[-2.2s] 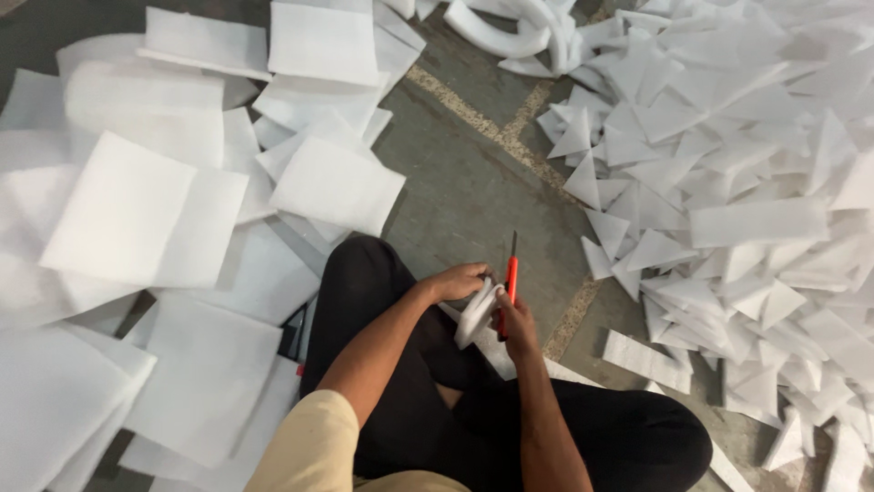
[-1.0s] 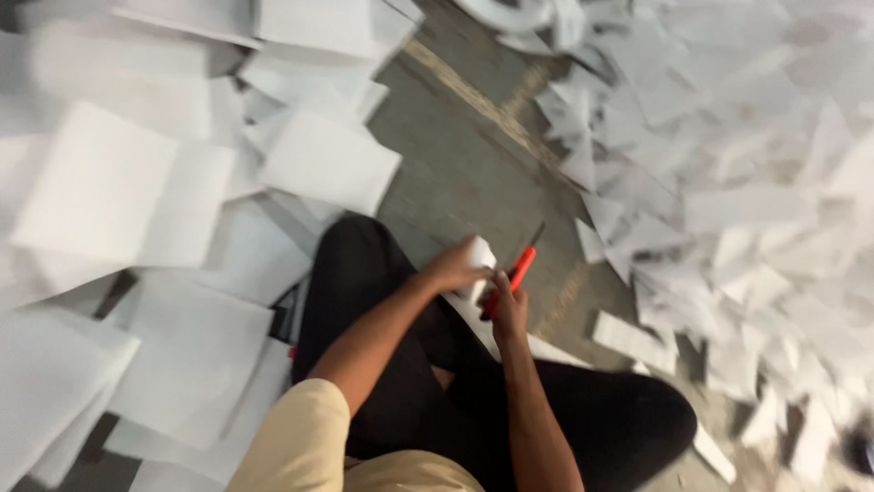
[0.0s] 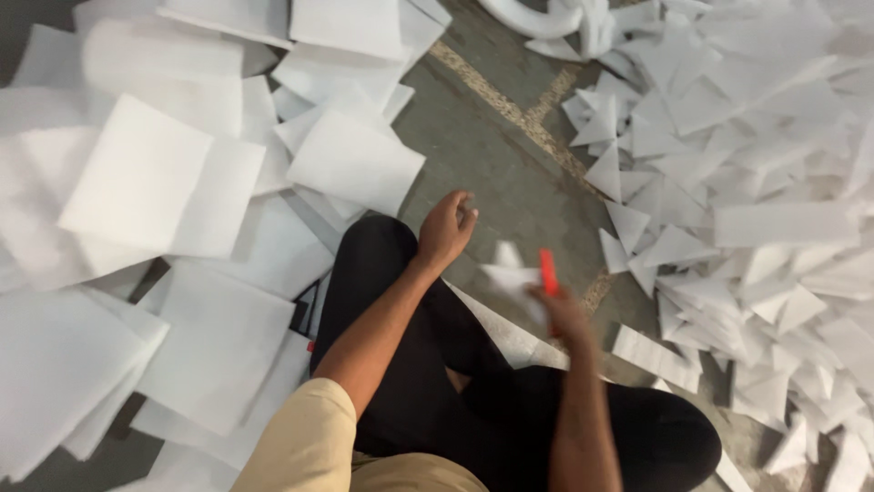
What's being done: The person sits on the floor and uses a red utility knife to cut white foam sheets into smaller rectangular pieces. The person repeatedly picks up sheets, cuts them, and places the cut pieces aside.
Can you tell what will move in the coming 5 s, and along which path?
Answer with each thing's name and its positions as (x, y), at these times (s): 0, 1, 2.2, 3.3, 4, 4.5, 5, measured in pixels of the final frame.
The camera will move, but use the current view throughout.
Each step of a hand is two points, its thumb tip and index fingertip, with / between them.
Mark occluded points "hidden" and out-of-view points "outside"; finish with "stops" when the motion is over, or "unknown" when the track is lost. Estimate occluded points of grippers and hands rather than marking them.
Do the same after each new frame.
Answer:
red utility knife: (549, 276) (651, 281) (509, 252) (507, 213) (514, 318) (546, 295) (580, 271)
white foam sheet: (356, 161) (486, 138) (491, 226) stops
left hand: (476, 214)/(469, 197) (431, 140)/(419, 120) (474, 264)/(482, 229) (480, 277)/(484, 223) (483, 281)/(487, 227) (482, 278)/(486, 228) (489, 270)/(499, 254)
right hand: (531, 288)/(536, 296) (632, 274)/(630, 270) (505, 278)/(519, 246) (507, 237)/(513, 209) (518, 345)/(521, 314) (596, 364)/(606, 355) (550, 278)/(552, 270)

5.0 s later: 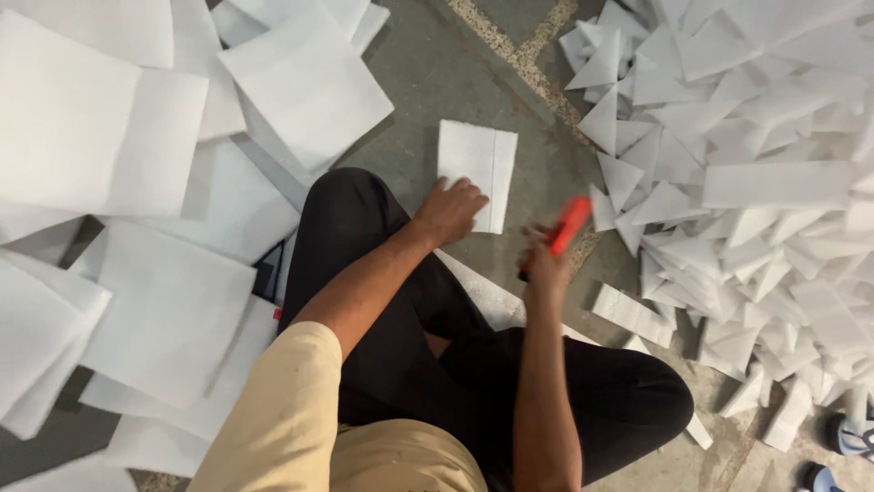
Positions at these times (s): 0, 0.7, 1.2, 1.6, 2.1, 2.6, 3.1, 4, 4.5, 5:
red utility knife: (565, 230) (535, 211) (763, 298) (524, 244) (474, 194) (470, 180) (470, 256) (461, 224) (477, 258) (467, 171)
narrow foam strip: (503, 182) (522, 189) (857, 276) hidden hidden hidden hidden hidden hidden hidden
left hand: (468, 223)/(479, 205) (467, 225)/(485, 193) (480, 235)/(480, 197) (441, 166)/(445, 153) (442, 183)/(450, 161) (442, 185)/(450, 160) (446, 195)/(450, 160) (444, 184)/(448, 164) (455, 184)/(461, 177) (440, 174)/(445, 162)
right hand: (533, 236)/(535, 227) (524, 240)/(527, 251) (727, 289)/(744, 276) (509, 262)/(525, 238) (466, 222)/(482, 189) (465, 208)/(474, 176) (467, 285)/(479, 251) (463, 248)/(467, 216) (475, 291)/(487, 257) (462, 201)/(474, 167)

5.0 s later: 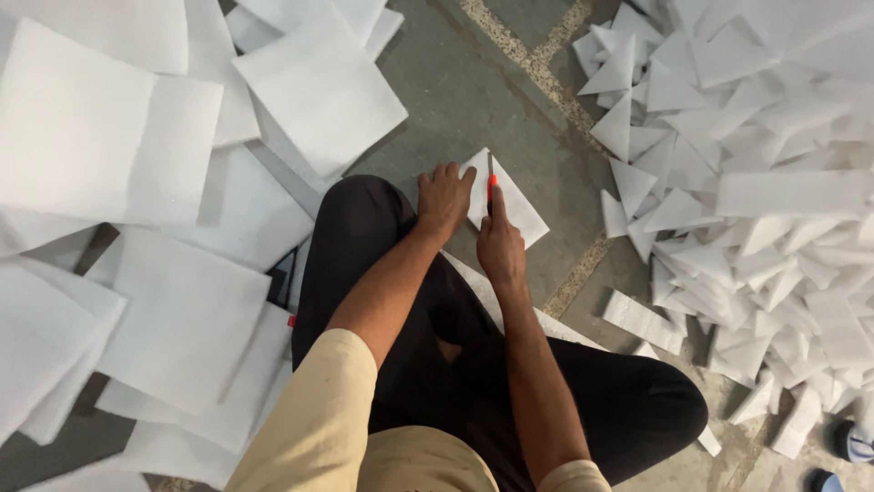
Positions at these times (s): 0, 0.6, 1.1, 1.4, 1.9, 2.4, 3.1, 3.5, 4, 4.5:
red utility knife: (492, 189) (481, 254) (561, 247) (526, 237) (550, 243) (533, 236) (667, 261) (609, 250) (589, 251) (506, 210)
white foam sheet: (498, 201) (496, 212) (508, 222) (497, 236) (509, 239) (502, 247) hidden hidden hidden hidden
white foam sheet: (321, 96) (321, 96) (321, 96) (321, 96) (321, 96) (321, 96) (383, 58) (492, 139) (460, 174) (486, 178)
left hand: (462, 189)/(467, 177) (463, 191)/(468, 173) (471, 215)/(471, 168) (499, 229)/(494, 197) (496, 234)/(500, 211) (501, 191)/(494, 179) (360, 84)/(338, 71) (536, 203)/(538, 214) (440, 183)/(464, 156) (462, 212)/(476, 172)
right hand: (485, 219)/(499, 185) (476, 277)/(486, 235) (538, 262)/(543, 257) (522, 247)/(511, 251) (521, 249)/(525, 255) (508, 255)/(512, 255) (640, 255)/(643, 253) (585, 251)/(582, 250) (569, 263)/(579, 247) (495, 241)/(516, 207)

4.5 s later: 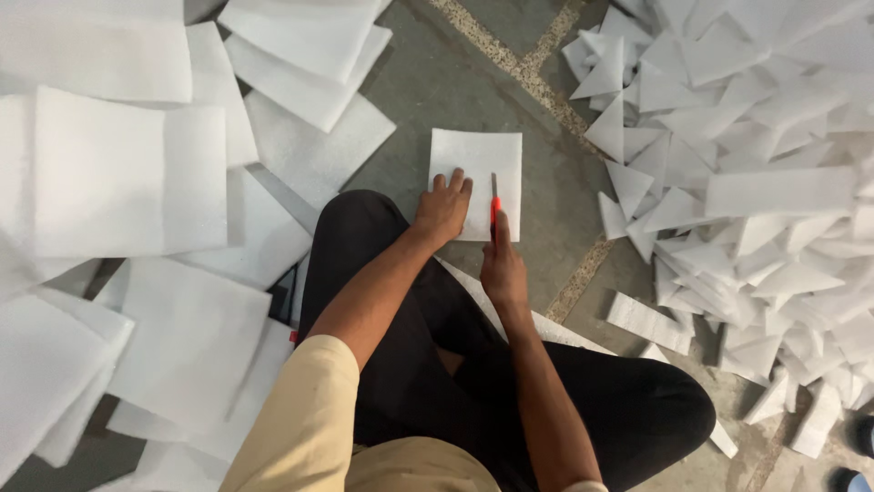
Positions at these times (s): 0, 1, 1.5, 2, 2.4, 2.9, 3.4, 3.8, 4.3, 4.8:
red utility knife: (496, 215) (554, 197) (554, 225) (499, 209) (492, 157) (489, 153) (491, 264) (536, 219) (747, 268) (506, 228)
white foam sheet: (475, 184) (475, 172) (473, 164) (473, 168) (477, 169) (478, 170) (479, 174) (473, 185) (466, 193) (481, 195)
rectangular foam strip: hidden hidden hidden hidden hidden hidden (507, 184) (507, 184) (766, 208) (715, 258)
left hand: (455, 220)/(465, 179) (471, 195)/(474, 190) (467, 208)/(470, 185) (459, 201)/(467, 183) (464, 193)/(469, 166) (465, 197)/(469, 166) (462, 208)/(471, 172) (460, 226)/(472, 185) (476, 224)/(470, 186) (452, 194)/(465, 173)
right hand: (488, 246)/(505, 211) (538, 217)/(563, 193) (539, 242)/(564, 217) (491, 238)/(512, 209) (487, 185)/(497, 153) (485, 179)/(494, 147) (492, 294)/(500, 259) (522, 232)/(530, 230) (741, 255)/(731, 250) (497, 256)/(519, 225)

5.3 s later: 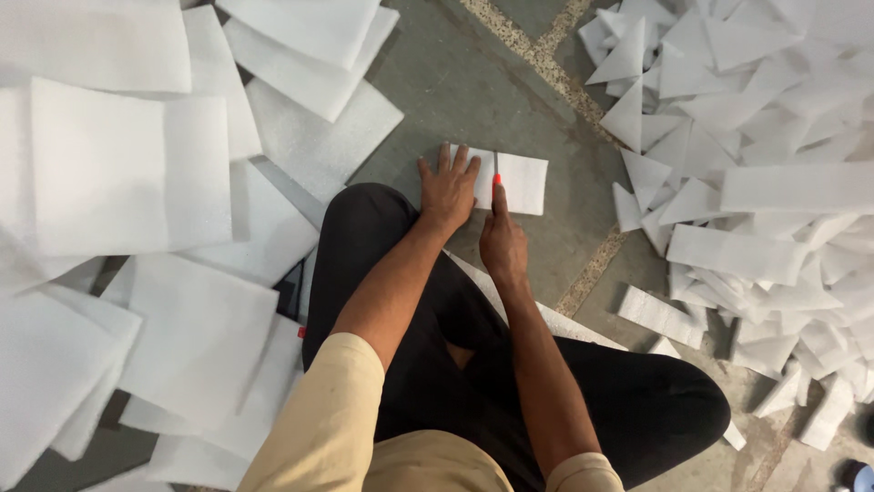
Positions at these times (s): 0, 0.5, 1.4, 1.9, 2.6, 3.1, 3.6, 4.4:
red utility knife: (497, 186) (493, 261) (488, 203) (509, 277) (491, 180) (484, 287) (552, 245) (552, 226)
white foam sheet: (496, 180) (497, 185) (505, 165) (478, 194) (500, 204) (503, 208) (511, 226) (517, 225)
left hand: (474, 199)/(476, 156) (476, 208)/(476, 157) (467, 190)/(471, 170) (475, 203)/(474, 203) (465, 184)/(468, 172) (466, 185)/(467, 172) (496, 214)/(497, 184) (519, 199)/(520, 192)
right hand: (489, 218)/(501, 182) (492, 287)/(502, 251) (489, 231)/(491, 195) (506, 307)/(517, 271) (486, 211)/(496, 175) (486, 314)/(502, 280) (542, 242)/(535, 249) (526, 235)/(521, 233)

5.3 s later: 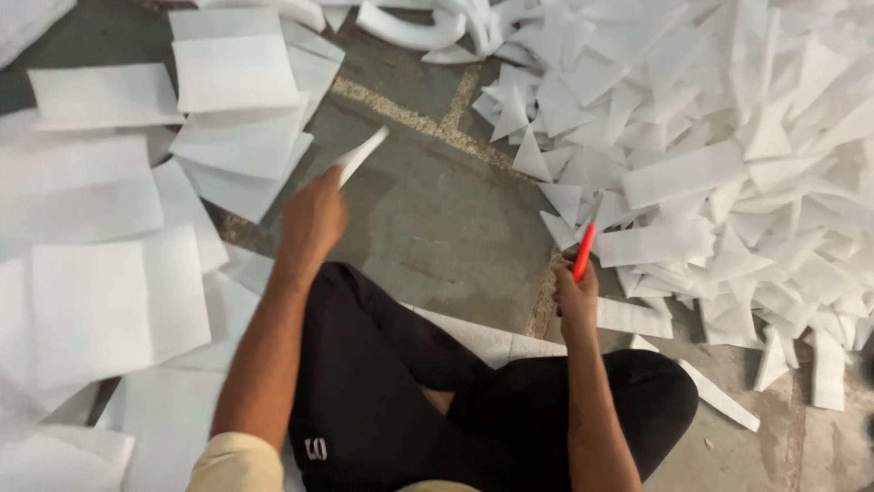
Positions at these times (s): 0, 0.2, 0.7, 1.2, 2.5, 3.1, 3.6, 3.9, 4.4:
red utility knife: (583, 253) (542, 245) (428, 253) (395, 181) (414, 234) (395, 177) (434, 318) (420, 244) (406, 200)
white foam sheet: (358, 159) (439, 189) (400, 221) stops
left hand: (334, 198)/(334, 173) (396, 191)/(383, 164) (394, 261)/(390, 208) (392, 256)/(388, 202) (391, 255)/(382, 199) (398, 255)/(384, 202) (400, 256)/(384, 203) (404, 251)/(387, 204) (394, 253)/(387, 206)
right hand: (557, 266)/(564, 257) (525, 273)/(538, 249) (431, 281)/(436, 245) (401, 208)/(400, 178) (419, 257)/(419, 225) (405, 197)/(401, 174) (444, 345)/(440, 312) (423, 269)/(427, 239) (409, 221)/(409, 195)

